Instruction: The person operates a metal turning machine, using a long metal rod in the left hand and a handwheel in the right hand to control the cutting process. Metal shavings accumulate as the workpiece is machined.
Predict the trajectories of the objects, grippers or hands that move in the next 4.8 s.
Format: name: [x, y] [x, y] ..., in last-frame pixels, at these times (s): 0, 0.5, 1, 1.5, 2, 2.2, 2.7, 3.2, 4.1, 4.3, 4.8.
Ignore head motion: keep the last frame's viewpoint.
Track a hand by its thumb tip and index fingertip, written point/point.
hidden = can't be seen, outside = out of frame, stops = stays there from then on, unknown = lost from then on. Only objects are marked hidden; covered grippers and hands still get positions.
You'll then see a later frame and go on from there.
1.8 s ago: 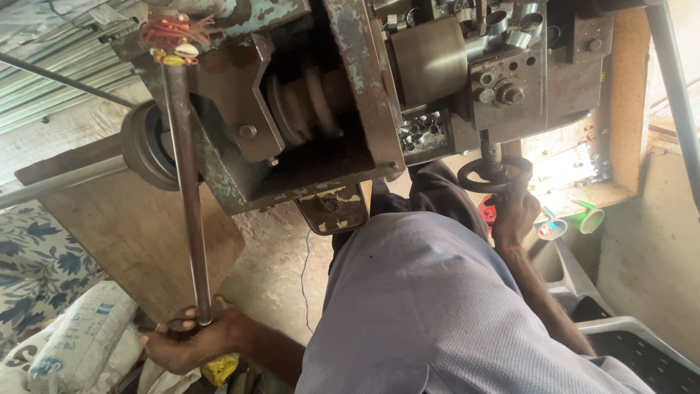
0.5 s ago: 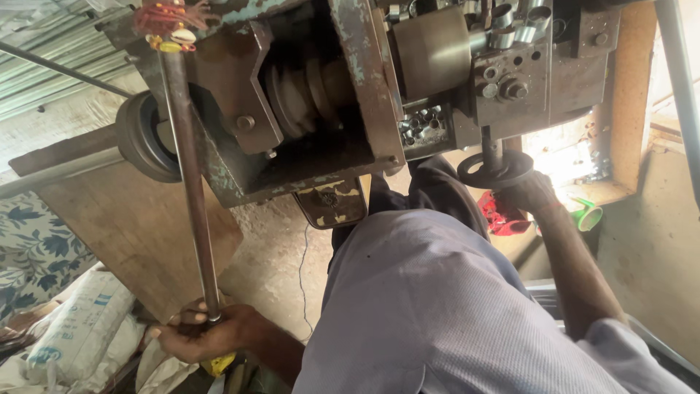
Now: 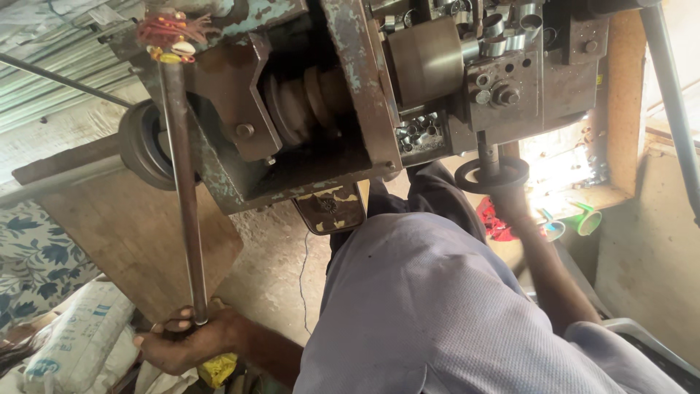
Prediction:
left hand: [181, 307]/[139, 337] [184, 307]/[147, 337] [187, 307]/[152, 336] [192, 308]/[147, 335] [187, 301]/[141, 339] [183, 307]/[141, 338] [185, 305]/[151, 329] [188, 305]/[151, 334] [174, 307]/[139, 333] [171, 312]/[142, 334] [187, 301]/[163, 324]
right hand: [478, 171]/[479, 170] [528, 177]/[495, 193] [460, 188]/[464, 188] [468, 188]/[473, 177] [496, 194]/[488, 189] [476, 178]/[478, 176] [536, 176]/[497, 192] [464, 184]/[468, 186] [451, 192]/[454, 186] [513, 174]/[506, 166] [520, 175]/[493, 191]

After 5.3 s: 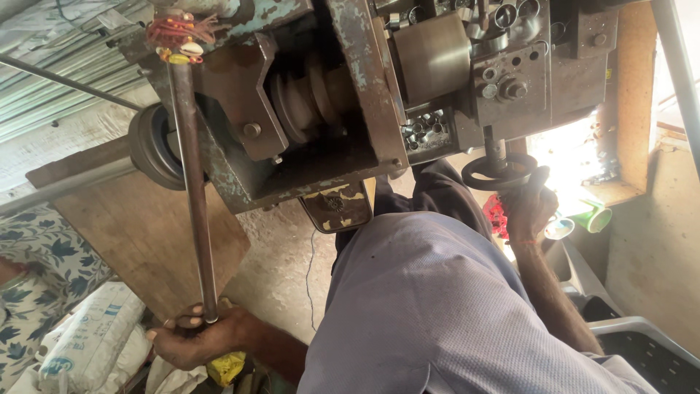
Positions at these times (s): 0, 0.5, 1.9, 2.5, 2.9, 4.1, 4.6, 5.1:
long metal lever rod: [196, 192] [186, 188] [243, 193] [248, 202] [249, 197] [255, 202] stops
black handwheel: [499, 171] [491, 174] [486, 215] stops
bunch of cut metal rings: [513, 21] [513, 21] [513, 21] outside outside [487, 20] [479, 10] [478, 15]
left hand: [192, 306]/[159, 332] [145, 331]/[175, 320] [288, 274]/[268, 258] [287, 270]/[272, 255] [289, 266]/[274, 253] [294, 265]/[278, 254] stops
right hand: [548, 169]/[510, 190] [500, 185]/[500, 184] [541, 94]/outside outside outside outside outside outside

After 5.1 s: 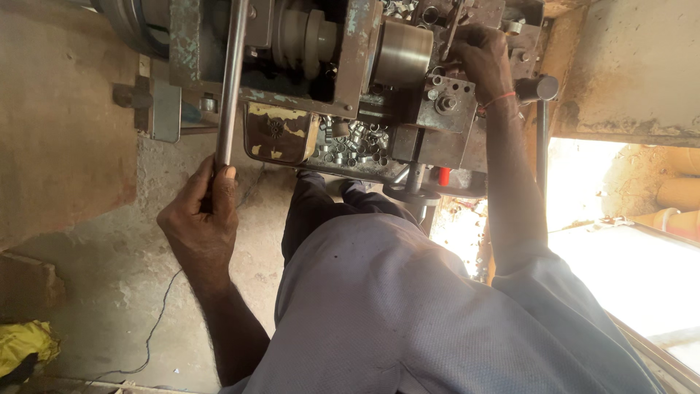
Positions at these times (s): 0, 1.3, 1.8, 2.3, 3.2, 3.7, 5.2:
long metal lever rod: [231, 85] [195, 32] [195, 33] [196, 33] [196, 38] [199, 46] [203, 74]
left hand: [230, 169]/[217, 156] [190, 167]/[182, 151] [191, 168]/[183, 155] [192, 168]/[182, 155] [194, 170]/[190, 158] [198, 172]/[194, 159] [212, 183]/[196, 161]
right hand: [449, 43]/[446, 36] [401, 73]/[411, 18] [470, 45]/[465, 43] [440, 47]/[453, 24] [444, 91]/[455, 77] [468, 133]/[465, 136] [348, 152]/[344, 128]

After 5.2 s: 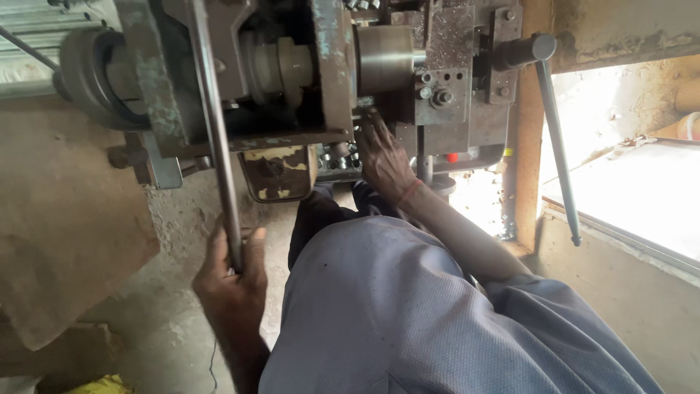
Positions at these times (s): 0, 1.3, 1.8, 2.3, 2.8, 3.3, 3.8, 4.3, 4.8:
long metal lever rod: [215, 131] [222, 126] [201, 129] [157, 145] [150, 132] [123, 156] [129, 141] [132, 135] [124, 153]
black handwheel: [431, 184] [431, 184] [427, 190] [413, 189] [421, 195] [422, 202] [425, 192] stops
left hand: [257, 233]/[235, 216] [245, 232]/[216, 199] [206, 243]/[195, 242] [101, 287]/[97, 263] [64, 302]/[73, 271] [72, 283]/[41, 298] [65, 260]/[17, 272] [70, 262]/[26, 258] [12, 294]/[41, 280]
right hand: [368, 148]/[358, 126] [377, 133]/[364, 117] [409, 233]/[403, 227] [426, 215]/[424, 212] [386, 205]/[390, 191] [387, 209]/[388, 210] [395, 217]/[390, 218] [399, 216]/[392, 218] [438, 219]/[432, 226]

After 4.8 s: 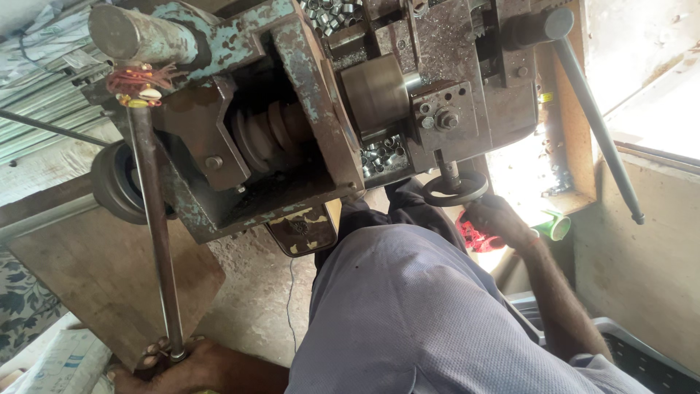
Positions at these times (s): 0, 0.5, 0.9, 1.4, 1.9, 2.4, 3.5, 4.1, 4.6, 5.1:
left hand: [117, 381]/[134, 360] [117, 386]/[129, 372] [105, 378]/[129, 367] [117, 375]/[135, 370] [105, 374]/[131, 371] [124, 376]/[139, 368] [106, 379]/[139, 373] [109, 375]/[144, 372] [106, 377]/[128, 371] [102, 383]/[135, 376]
right hand: [474, 207]/[468, 212] [429, 214]/[427, 205] [479, 192]/[450, 209] [501, 187]/[469, 207] [448, 185]/[446, 186] [465, 209]/[459, 194] [446, 206]/[439, 212] [463, 194]/[455, 206] [462, 222]/[452, 214] [424, 208]/[423, 203]

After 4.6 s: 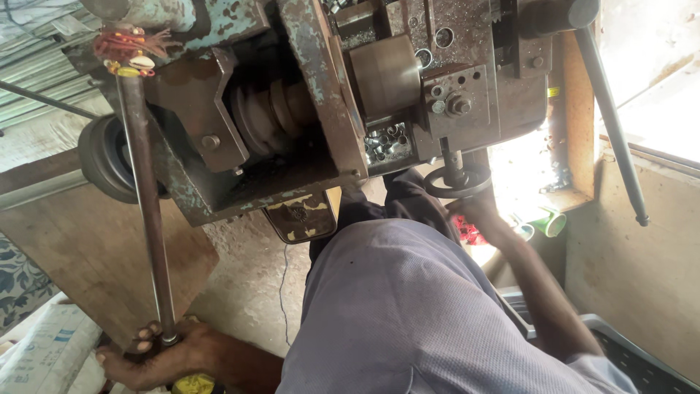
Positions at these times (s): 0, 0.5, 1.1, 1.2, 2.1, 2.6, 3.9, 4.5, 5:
left hand: [101, 357]/[123, 351] [96, 362]/[131, 356] [95, 364]/[127, 357] [96, 361]/[129, 356] [99, 361]/[119, 354] [102, 359]/[126, 355] [99, 362]/[119, 351] [117, 356]/[139, 346] [97, 367]/[130, 356]
right hand: [465, 214]/[455, 207] [427, 200]/[427, 194] [463, 190]/[453, 201] [482, 186]/[461, 194] [478, 197]/[473, 198] [432, 186]/[435, 181] [432, 193]/[435, 197] [453, 188]/[456, 175] [463, 185]/[455, 185]

